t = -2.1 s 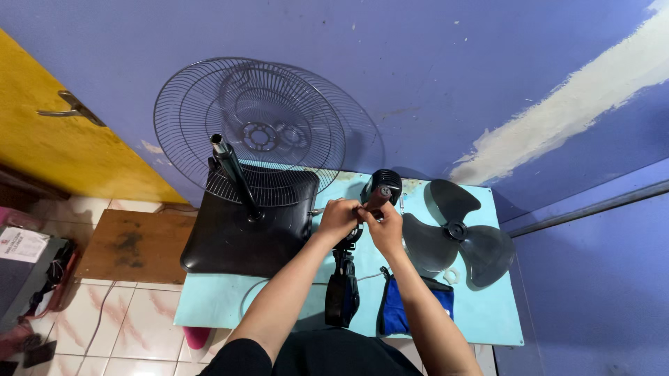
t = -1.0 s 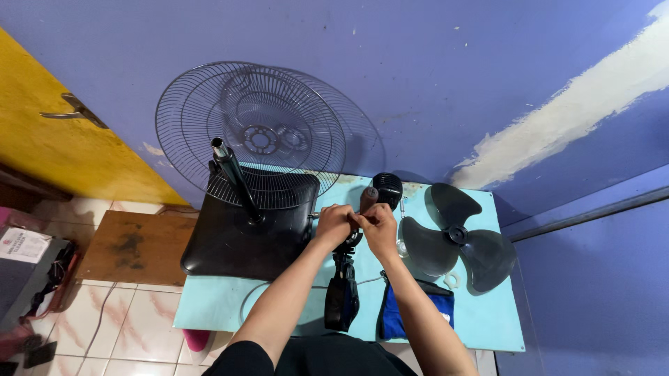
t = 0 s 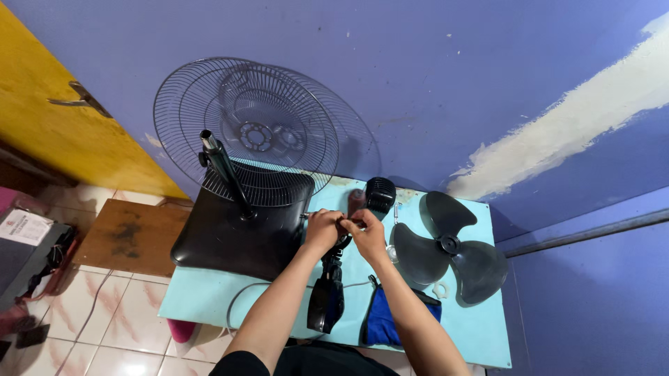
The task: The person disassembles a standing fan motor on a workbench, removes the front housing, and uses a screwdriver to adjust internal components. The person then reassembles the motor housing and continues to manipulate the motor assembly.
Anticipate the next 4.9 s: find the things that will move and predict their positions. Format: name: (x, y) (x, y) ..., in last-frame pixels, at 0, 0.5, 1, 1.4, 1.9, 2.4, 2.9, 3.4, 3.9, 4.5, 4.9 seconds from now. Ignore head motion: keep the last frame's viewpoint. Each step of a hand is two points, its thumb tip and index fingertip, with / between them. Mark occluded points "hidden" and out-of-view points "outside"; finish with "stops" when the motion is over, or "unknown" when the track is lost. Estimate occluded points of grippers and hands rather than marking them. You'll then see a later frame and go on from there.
brown-handled screwdriver: (354, 209) (355, 206) (361, 207) (365, 200) (354, 199) (350, 199) (348, 197) (347, 194) (351, 198) (351, 197) (346, 194)
left hand: (349, 227)/(343, 221) (346, 224)/(345, 221) (346, 222)/(344, 220) (338, 214)/(346, 210) (334, 213)/(337, 214) (333, 211)/(337, 212) (333, 209)/(341, 186) (347, 201)/(343, 186) (335, 212)/(341, 196) (339, 216)/(336, 213) (341, 217)/(342, 214)
right hand: (344, 222)/(351, 220) (346, 223)/(350, 217) (348, 217)/(351, 217) (348, 207)/(350, 202) (339, 208)/(344, 207) (338, 207)/(341, 203) (338, 207)/(344, 205) (334, 211)/(343, 196) (345, 207)/(345, 197) (339, 198)/(354, 192) (340, 197)/(349, 184)

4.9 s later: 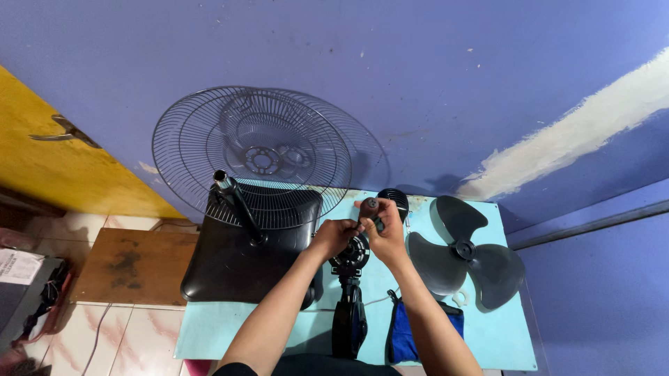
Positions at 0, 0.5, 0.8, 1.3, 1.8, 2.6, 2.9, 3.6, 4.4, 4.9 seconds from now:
brown-handled screwdriver: (366, 214) (364, 213) (365, 212) (361, 212) (367, 213) (364, 219) (365, 214) (371, 212) (358, 213) (353, 219)
left hand: (358, 234)/(359, 230) (356, 231)/(359, 225) (359, 233)/(356, 227) (356, 228)/(358, 225) (358, 229)/(354, 224) (356, 234)/(351, 228) (354, 229)/(357, 226) (362, 236)/(353, 227) (345, 235)/(348, 228) (340, 239)/(345, 232)
right hand: (361, 217)/(368, 204) (365, 217)/(376, 199) (357, 219)/(374, 199) (355, 222)/(368, 202) (357, 219)/(369, 203) (353, 223)/(364, 212) (358, 226)/(366, 201) (364, 219)/(373, 201) (350, 220)/(360, 201) (343, 225)/(355, 209)

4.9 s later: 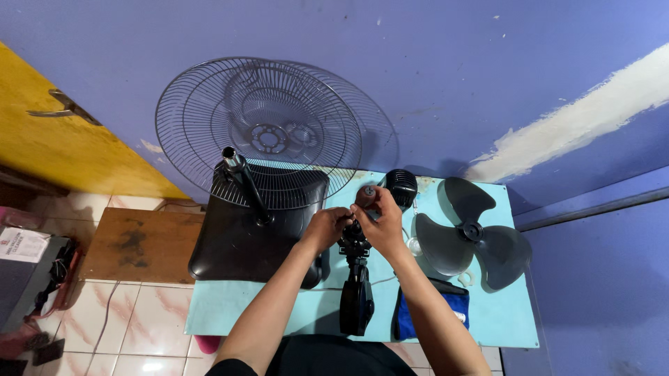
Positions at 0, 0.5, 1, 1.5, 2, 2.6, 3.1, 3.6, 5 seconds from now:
left hand: (349, 221)/(353, 214) (351, 221)/(354, 214) (352, 225)/(352, 221) (353, 223)/(359, 214) (354, 223)/(353, 220) (359, 223)/(354, 219) (354, 224)/(355, 223) (344, 233)/(342, 225) (348, 235)/(345, 233)
right hand: (354, 207)/(366, 191) (352, 209)/(363, 195) (362, 214)/(361, 190) (357, 212)/(364, 192) (352, 214)/(364, 201) (355, 214)/(363, 201) (352, 219)/(360, 207) (362, 215)/(362, 196) (364, 216)/(368, 197)

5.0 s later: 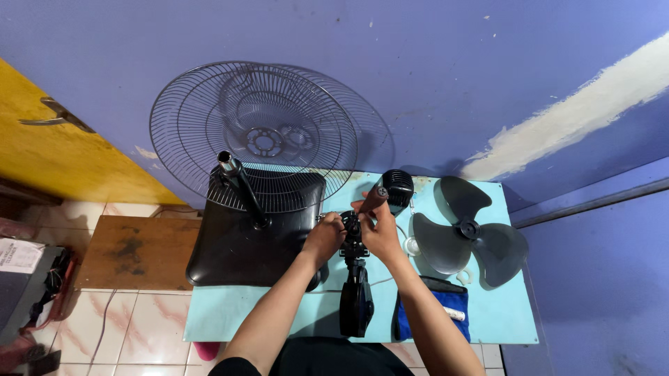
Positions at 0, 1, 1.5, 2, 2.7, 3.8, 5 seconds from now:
brown-handled screwdriver: (368, 205) (367, 203) (391, 194) (392, 239) (380, 254) (383, 263) (383, 263)
right hand: (360, 215)/(364, 196) (356, 213)/(361, 199) (382, 202)/(390, 191) (387, 238)/(397, 230) (378, 256)/(384, 245) (366, 232)/(368, 228) (365, 231)/(370, 230)

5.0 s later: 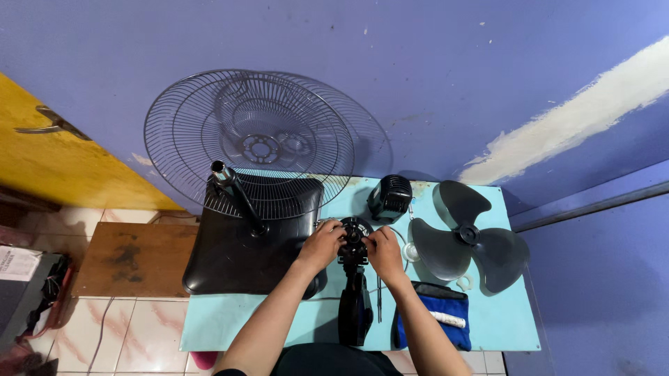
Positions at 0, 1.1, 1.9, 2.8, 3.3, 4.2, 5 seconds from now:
round black front motor housing plate: (353, 237) (352, 237) (353, 234) (416, 271) (415, 303) (417, 308) (446, 290)
left hand: (342, 241)/(343, 235) (341, 240)/(339, 235) (344, 239)/(342, 228) (403, 276)/(402, 259) (405, 305)/(401, 300) (403, 310)/(404, 304) (424, 288)/(425, 277)
right hand: (364, 239)/(370, 238) (364, 241)/(369, 239) (367, 238)/(369, 233) (434, 274)/(438, 261) (427, 308)/(429, 294) (427, 311)/(429, 296) (467, 293)/(469, 269)

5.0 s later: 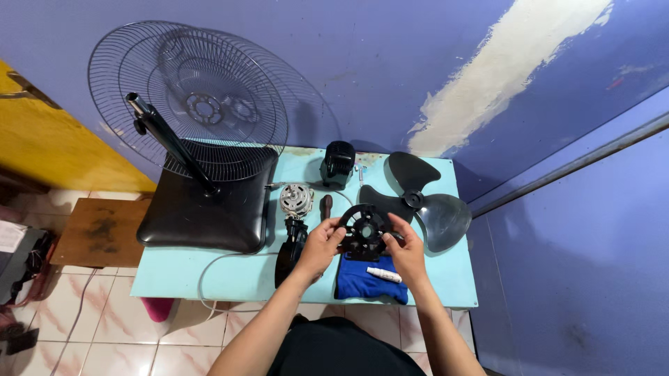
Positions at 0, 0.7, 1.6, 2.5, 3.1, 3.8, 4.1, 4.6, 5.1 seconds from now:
round black front motor housing plate: (365, 232) (354, 232) (362, 237) (373, 246) (373, 246) (358, 246) stops
left hand: (343, 230)/(348, 222) (342, 233)/(347, 227) (345, 237)/(348, 232) (354, 243)/(356, 239) (354, 245)/(357, 242) (350, 236)/(348, 233) (350, 234)/(353, 226) (354, 234)/(357, 227) (353, 229)/(357, 223)
right hand: (385, 235)/(389, 214) (353, 240)/(357, 228) (372, 237)/(373, 231) (404, 237)/(406, 235) (402, 227)/(403, 223) (365, 233)/(371, 234) (361, 235)/(370, 233) (363, 231)/(371, 233) (365, 228)/(371, 233)

